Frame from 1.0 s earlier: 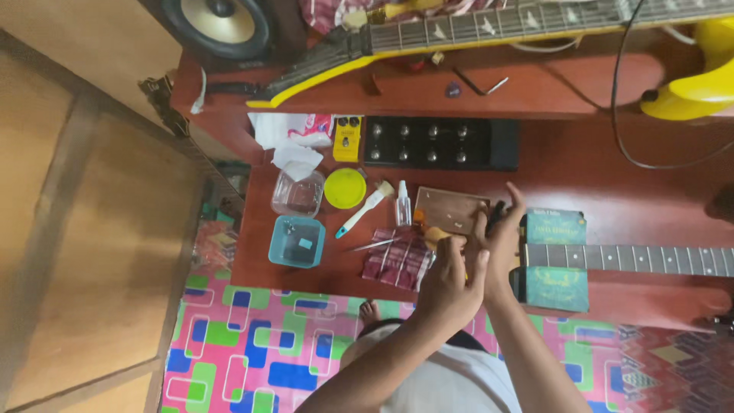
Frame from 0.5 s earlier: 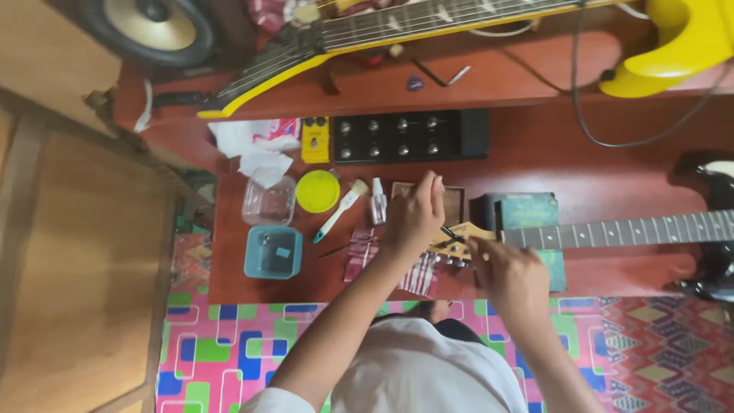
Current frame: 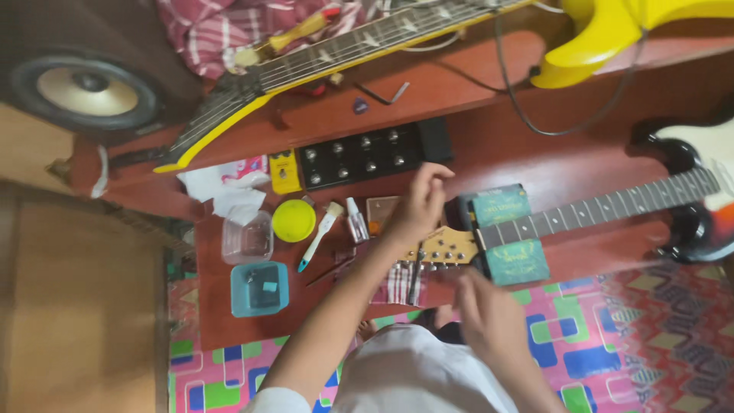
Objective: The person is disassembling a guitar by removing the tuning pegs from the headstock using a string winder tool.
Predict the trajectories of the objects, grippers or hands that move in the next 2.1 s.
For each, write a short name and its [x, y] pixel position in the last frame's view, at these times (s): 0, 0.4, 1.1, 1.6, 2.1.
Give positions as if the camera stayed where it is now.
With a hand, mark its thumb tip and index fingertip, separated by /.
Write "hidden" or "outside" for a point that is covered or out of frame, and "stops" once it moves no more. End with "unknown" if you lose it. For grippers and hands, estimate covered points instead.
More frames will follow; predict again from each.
black Y-shaped socket wrench: [416, 266] [331, 323] [292, 376] [198, 392] [208, 378]
left hand: [440, 181]/[450, 176] [316, 250]/[325, 242] [270, 312]/[268, 306] [198, 326]/[201, 317] [233, 300]/[236, 299]
right hand: [462, 280]/[447, 285] [424, 258]/[428, 254] [302, 304]/[289, 294] [249, 280]/[248, 287] [306, 285]/[292, 280]

